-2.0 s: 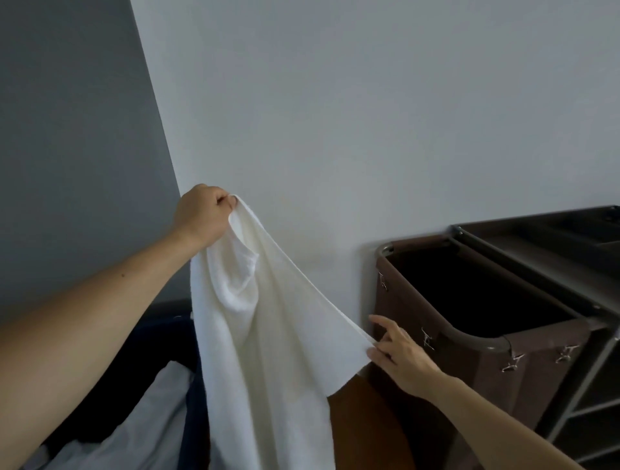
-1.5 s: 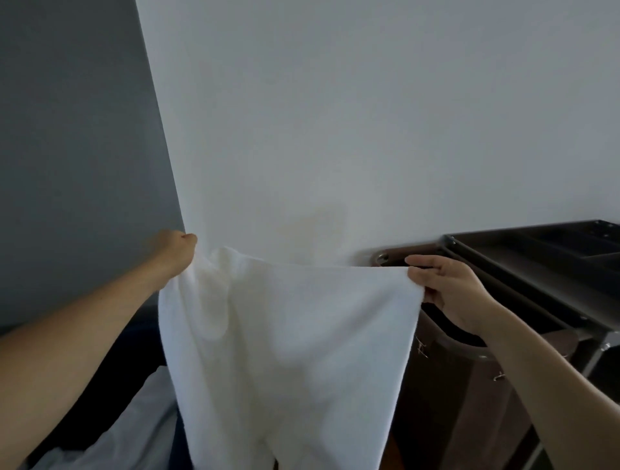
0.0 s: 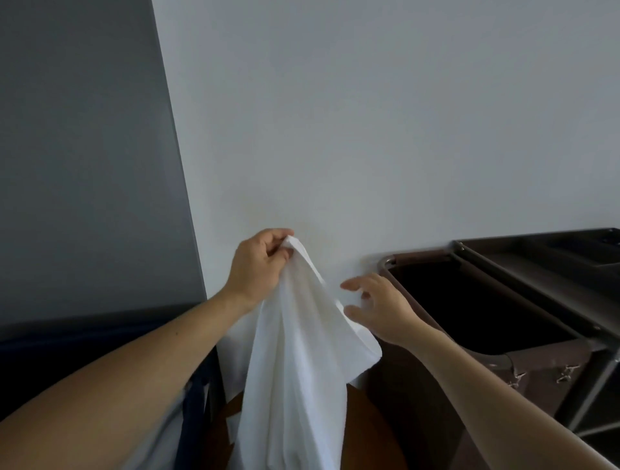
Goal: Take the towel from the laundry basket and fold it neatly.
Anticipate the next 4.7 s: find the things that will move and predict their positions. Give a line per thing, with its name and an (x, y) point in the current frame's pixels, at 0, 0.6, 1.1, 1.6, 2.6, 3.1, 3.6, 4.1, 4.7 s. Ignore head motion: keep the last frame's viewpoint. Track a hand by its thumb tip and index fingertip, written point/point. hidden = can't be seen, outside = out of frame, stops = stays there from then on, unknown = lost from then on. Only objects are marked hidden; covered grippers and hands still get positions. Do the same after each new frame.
white towel: (300, 368) (286, 332) (297, 316) (277, 313) (294, 335) (307, 306) (311, 331) outside outside
left hand: (287, 247)/(292, 232) (203, 197)/(203, 183) (157, 182)/(156, 174) (139, 177)/(147, 172) (194, 222)/(199, 228) (208, 189)/(208, 193) (195, 262)/(201, 265) outside (262, 410)/(260, 417)
right hand: (343, 307)/(339, 287) (386, 267)/(403, 278) (367, 197)/(373, 176) (380, 179)/(383, 189) (378, 223)/(383, 227) (373, 197)/(376, 196) (399, 267)/(399, 263) outside/(404, 466) (373, 419)/(373, 421)

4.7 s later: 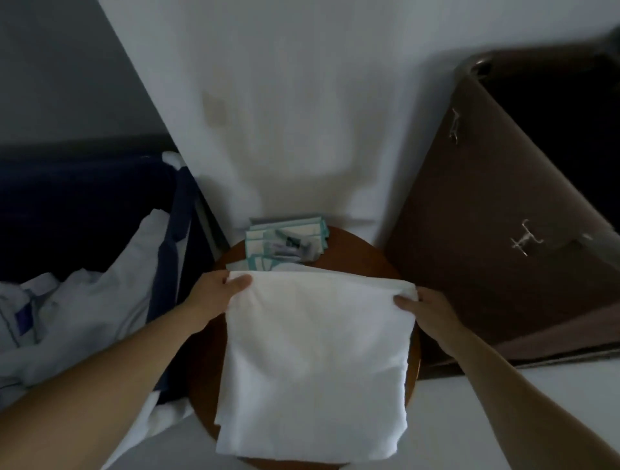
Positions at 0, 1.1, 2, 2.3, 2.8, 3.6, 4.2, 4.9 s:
white towel: (316, 363) (316, 353) (317, 351) (318, 360) (318, 352) (313, 350) (314, 358) (292, 337)
left hand: (249, 276)/(248, 282) (276, 280)/(280, 268) (262, 263)/(253, 266) (267, 317)/(242, 316) (267, 335)/(266, 330) (260, 362)/(245, 365) (256, 381)/(229, 370) (286, 354)/(269, 322)
right hand: (392, 297)/(392, 297) (358, 289)/(362, 271) (357, 288)/(366, 270) (365, 305)/(393, 290) (359, 328)/(378, 315) (354, 334)/(376, 333) (366, 344)/(391, 325) (325, 348)/(336, 318)

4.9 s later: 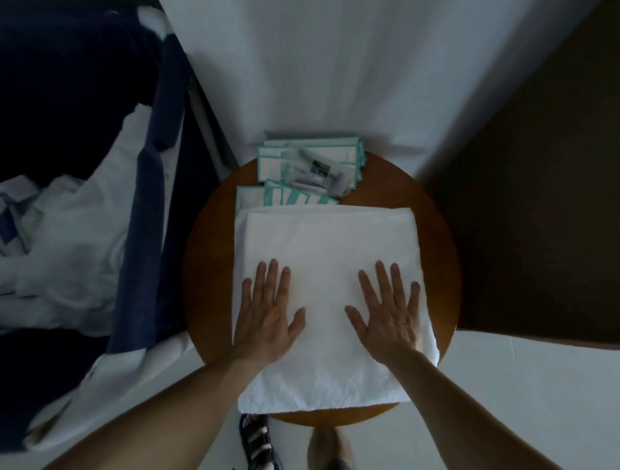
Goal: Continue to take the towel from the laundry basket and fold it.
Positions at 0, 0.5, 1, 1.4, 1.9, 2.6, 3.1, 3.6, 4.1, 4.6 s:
white towel: (82, 237) (82, 237) (82, 237) (81, 218) outside hidden hidden hidden hidden hidden
left hand: (301, 308)/(283, 267) (128, 173)/(91, 126) (9, 202)/outside (53, 238)/(31, 211) outside unknown
right hand: (350, 305)/(366, 271) (164, 157)/(185, 103) (80, 205)/(57, 157) (106, 241)/(104, 219) outside unknown

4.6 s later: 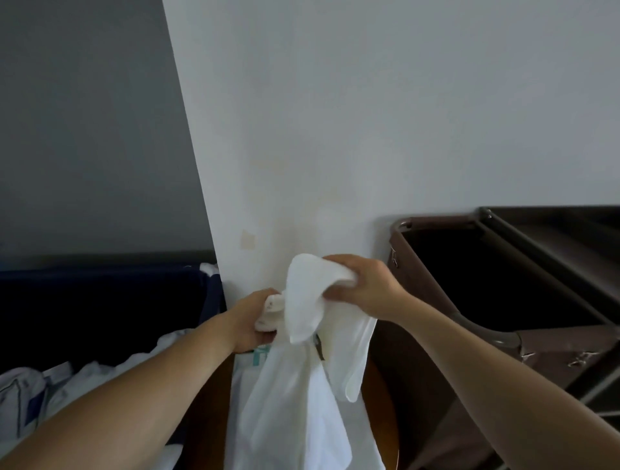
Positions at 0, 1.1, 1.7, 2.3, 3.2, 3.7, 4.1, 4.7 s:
white towel: (310, 363) (306, 359) (295, 370) (291, 373) (283, 373) (296, 329) (290, 329) (318, 325)
left hand: (285, 317)/(284, 304) (285, 251)/(287, 260) (304, 268)/(299, 267) (301, 274)/(298, 252) (306, 269)/(307, 268) (295, 188)/(291, 178) (273, 145)/(272, 132) (305, 169)/(306, 155)
right hand: (322, 294)/(322, 261) (327, 270)/(340, 284) (319, 272)/(310, 261) (316, 266)/(320, 264) (309, 260)/(312, 269) (326, 253)/(346, 273) (372, 304)/(378, 315) (340, 220)/(345, 228)

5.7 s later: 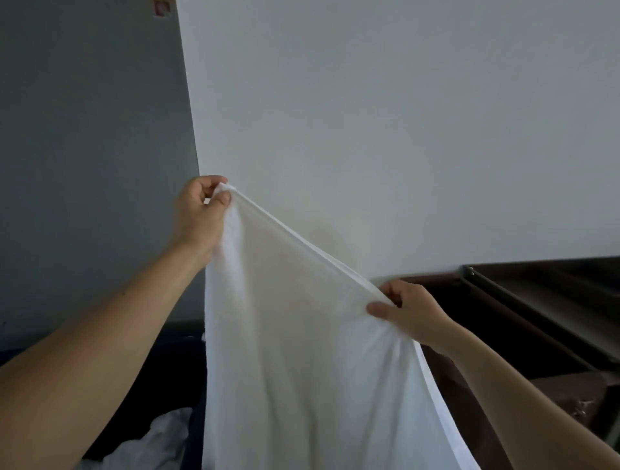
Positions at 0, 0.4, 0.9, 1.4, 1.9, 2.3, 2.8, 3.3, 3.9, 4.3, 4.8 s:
white towel: (310, 363) (318, 371) (307, 356) (301, 369) (334, 395) (329, 386) (328, 342) (320, 370) (341, 400) (338, 412) (317, 372)
left hand: (224, 193)/(223, 180) (237, 197)/(232, 190) (251, 185)/(253, 180) (231, 204)/(236, 196) (304, 289)/(328, 291) (320, 277)/(313, 287) (279, 219)/(271, 229) (251, 284)/(247, 294) (325, 292)/(320, 285) (335, 306)/(329, 300) (293, 257)/(298, 247)
right hand: (365, 308)/(375, 305) (373, 317)/(376, 307) (371, 323)/(380, 334) (362, 354)/(369, 354) (318, 288)/(329, 303) (327, 302)/(335, 304) (387, 299)/(400, 299) (426, 296)/(427, 302) (333, 292)/(335, 301) (342, 311)/(329, 320) (358, 340)/(352, 316)

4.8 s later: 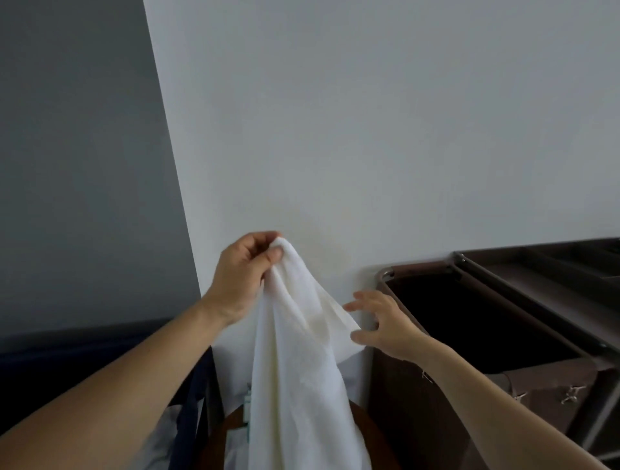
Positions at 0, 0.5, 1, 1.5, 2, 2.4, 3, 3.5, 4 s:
white towel: (305, 373) (280, 357) (273, 359) (271, 348) (293, 313) (294, 316) (298, 336) (286, 328) (283, 340)
left hand: (277, 250)/(281, 239) (250, 212)/(255, 201) (243, 217)/(250, 204) (205, 222)/(213, 205) (159, 196)/(172, 191) (146, 205)/(162, 195) (213, 273)/(217, 255) (173, 224)/(186, 222) (178, 222)/(186, 234)
right hand: (349, 335)/(342, 310) (341, 346)/(341, 324) (332, 349)/(329, 323) (362, 308)/(374, 316) (367, 184)/(380, 181) (369, 177)/(371, 171) (382, 204)/(385, 203) (387, 180)/(395, 189) (375, 244)/(385, 240)

